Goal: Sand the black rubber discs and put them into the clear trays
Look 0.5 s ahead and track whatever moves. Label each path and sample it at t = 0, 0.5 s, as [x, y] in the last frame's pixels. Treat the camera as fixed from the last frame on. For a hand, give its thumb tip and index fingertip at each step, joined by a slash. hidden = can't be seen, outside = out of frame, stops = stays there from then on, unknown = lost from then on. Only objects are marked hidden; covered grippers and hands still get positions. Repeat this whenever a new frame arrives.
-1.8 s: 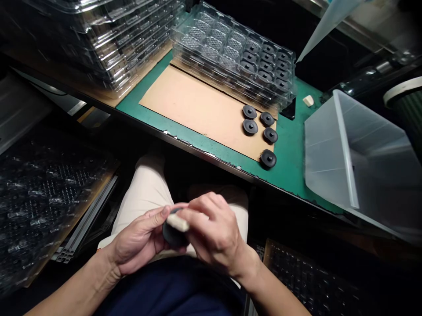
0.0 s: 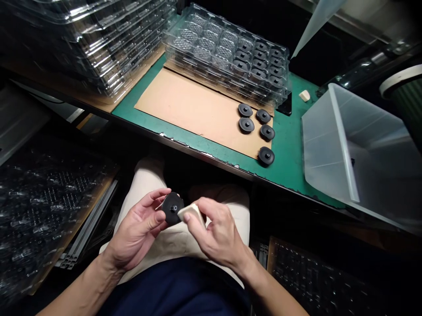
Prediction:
left hand: [167, 210]/[169, 193] [172, 217]/[166, 188]

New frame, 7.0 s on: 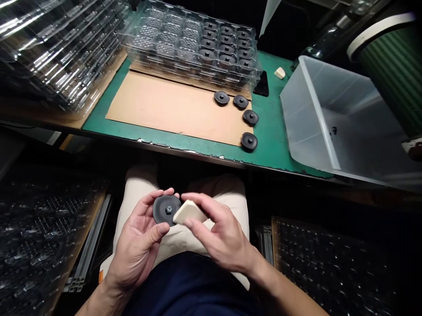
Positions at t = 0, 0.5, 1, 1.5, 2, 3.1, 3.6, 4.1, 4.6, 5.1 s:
cream sanding block: [189, 212] [190, 210] [186, 210] [184, 217] [182, 218] [181, 223] [169, 235] [180, 209] [184, 206] [176, 228]
black rubber disc: [167, 210] [171, 219] [170, 222] [166, 213] [162, 216] [165, 213] [170, 234] [161, 206] [166, 213] [173, 241]
left hand: [168, 218]/[161, 192] [162, 219]/[167, 197] [157, 213]/[168, 199] [156, 210]/[163, 193] [151, 204]/[166, 194] [158, 204]/[169, 194] [166, 208]/[185, 219] [155, 208]/[154, 191] [155, 210]/[162, 194] [169, 215]/[182, 232]
right hand: [189, 217]/[184, 195] [196, 220]/[187, 217] [189, 219]/[182, 218] [184, 219]/[181, 221] [184, 219]/[180, 222] [184, 225]/[185, 234] [180, 230]/[164, 228] [179, 211]/[177, 214] [186, 210]/[183, 210] [184, 228]/[171, 223]

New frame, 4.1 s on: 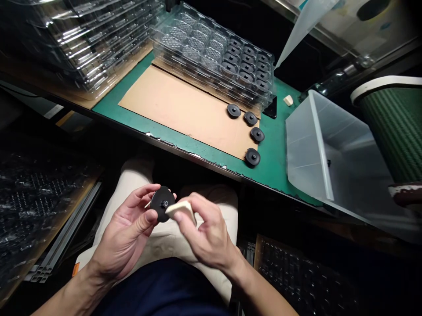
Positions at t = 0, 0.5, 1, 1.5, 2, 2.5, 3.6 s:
cream sanding block: [181, 210] [185, 207] [174, 228] [179, 210] [182, 205] [187, 202] [186, 198]
black rubber disc: [162, 204] [165, 212] [168, 242] [170, 207] [164, 212] [172, 224] [170, 210]
left hand: [157, 205]/[158, 187] [155, 206]/[163, 191] [167, 214]/[178, 234] [172, 220]/[167, 192] [160, 218]/[162, 189] [168, 217]/[178, 198] [190, 205]/[173, 184]
right hand: [180, 212]/[177, 215] [187, 212]/[183, 212] [182, 230]/[169, 222] [178, 213]/[176, 221] [183, 208]/[183, 212] [191, 210]/[182, 196] [186, 192]/[185, 196]

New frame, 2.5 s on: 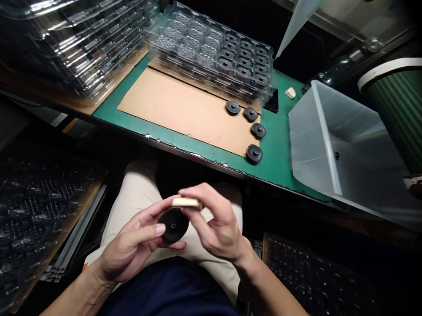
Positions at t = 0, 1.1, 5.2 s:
black rubber disc: [173, 225] [171, 211] hidden
black rubber disc: [233, 107] [233, 107] [153, 226]
left hand: [168, 218]/[178, 198] [191, 205]/[174, 185] [142, 253]/[150, 207]
right hand: [190, 210]/[180, 196] [188, 192]/[188, 197] [169, 218]/[170, 206]

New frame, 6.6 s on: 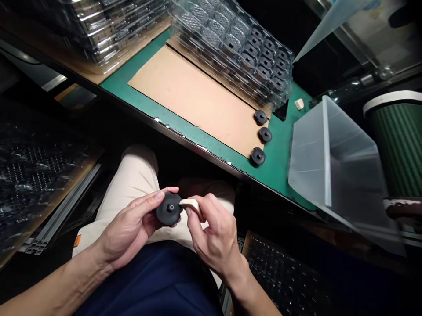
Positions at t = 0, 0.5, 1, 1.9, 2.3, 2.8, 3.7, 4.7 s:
cream sanding block: [191, 206] [188, 212] [190, 206] [186, 204] [180, 211] [184, 207] [180, 210] [175, 209]
black rubber disc: [169, 209] [170, 209] [172, 207] [172, 212] [167, 221] [168, 202] [164, 217] [165, 198]
left hand: [164, 193]/[176, 189] [166, 195]/[175, 189] [168, 203]/[173, 188] [165, 200]/[177, 191] [165, 204]/[179, 203] [165, 206]/[166, 183] [158, 204]/[173, 196] [165, 212]/[160, 180]
right hand: [192, 215]/[187, 213] [190, 215]/[184, 215] [190, 213]/[183, 210] [187, 214]/[181, 207] [186, 214]/[178, 209] [185, 207]/[184, 215] [184, 214]/[178, 211] [174, 211]/[172, 217]

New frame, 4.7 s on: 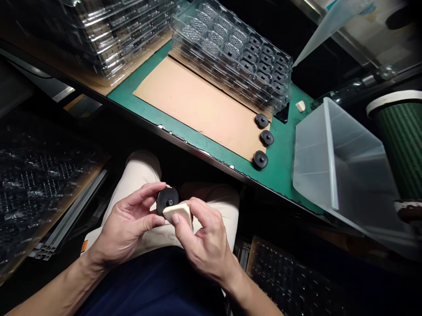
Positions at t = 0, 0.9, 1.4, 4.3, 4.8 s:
cream sanding block: [178, 213] [203, 198] [197, 186] hidden [209, 204]
black rubber disc: [168, 202] [165, 220] [184, 222] hidden hidden
black rubber disc: [260, 160] [260, 160] [260, 160] [264, 164] [193, 202]
left hand: [168, 217]/[164, 185] [172, 203]/[180, 202] [188, 226]/[187, 192] [271, 171]/[280, 157] [189, 210]/[216, 187]
right hand: [178, 215]/[176, 221] [203, 201]/[197, 196] [198, 184]/[194, 189] unknown

